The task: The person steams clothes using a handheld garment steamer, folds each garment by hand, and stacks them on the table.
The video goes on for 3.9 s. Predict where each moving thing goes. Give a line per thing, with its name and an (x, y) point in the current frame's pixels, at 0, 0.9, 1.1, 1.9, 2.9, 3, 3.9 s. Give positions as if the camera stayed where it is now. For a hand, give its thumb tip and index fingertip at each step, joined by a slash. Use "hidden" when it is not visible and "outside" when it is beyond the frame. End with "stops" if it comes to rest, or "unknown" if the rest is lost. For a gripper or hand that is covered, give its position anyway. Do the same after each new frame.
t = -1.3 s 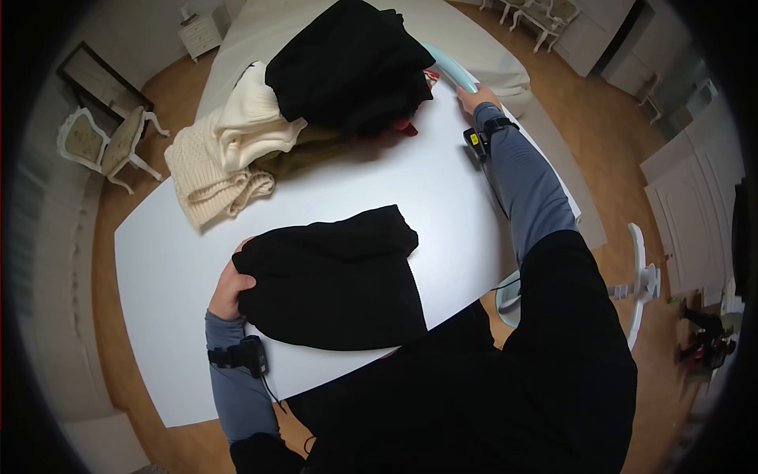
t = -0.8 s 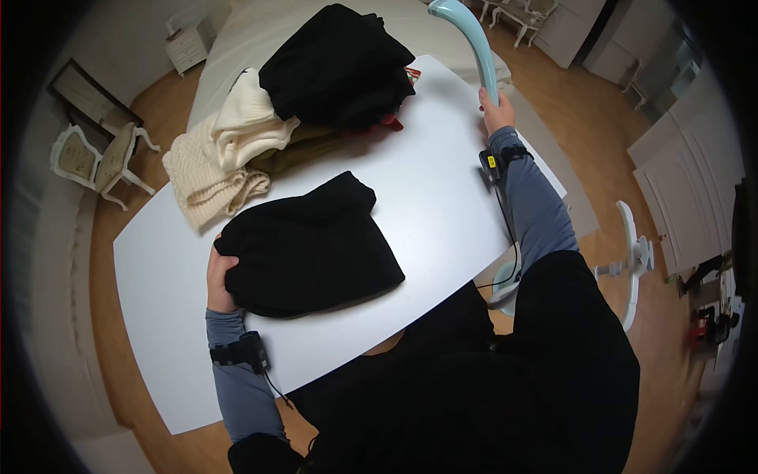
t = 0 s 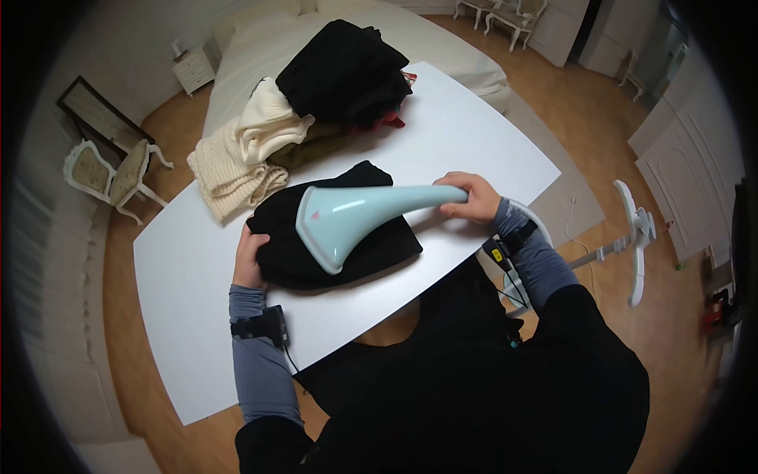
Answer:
folded black garment: (326, 235) (323, 228) (313, 224) (352, 218) (307, 229) (261, 194) (226, 151)
light blue handheld garment steamer: (370, 211) (419, 186) (435, 152) (435, 144) (430, 157) (430, 162) (489, 78)
left hand: (262, 235)/(268, 211) (259, 243)/(260, 215) (249, 247)/(242, 214) (275, 222)/(271, 221) (261, 251)/(247, 180) (212, 230)/(193, 161) (190, 202)/(188, 205)
right hand: (442, 211)/(436, 192) (484, 196)/(482, 177) (486, 179)/(488, 166) (491, 176)/(492, 165) (490, 182)/(490, 168) (489, 183)/(489, 169) (524, 132)/(524, 129)

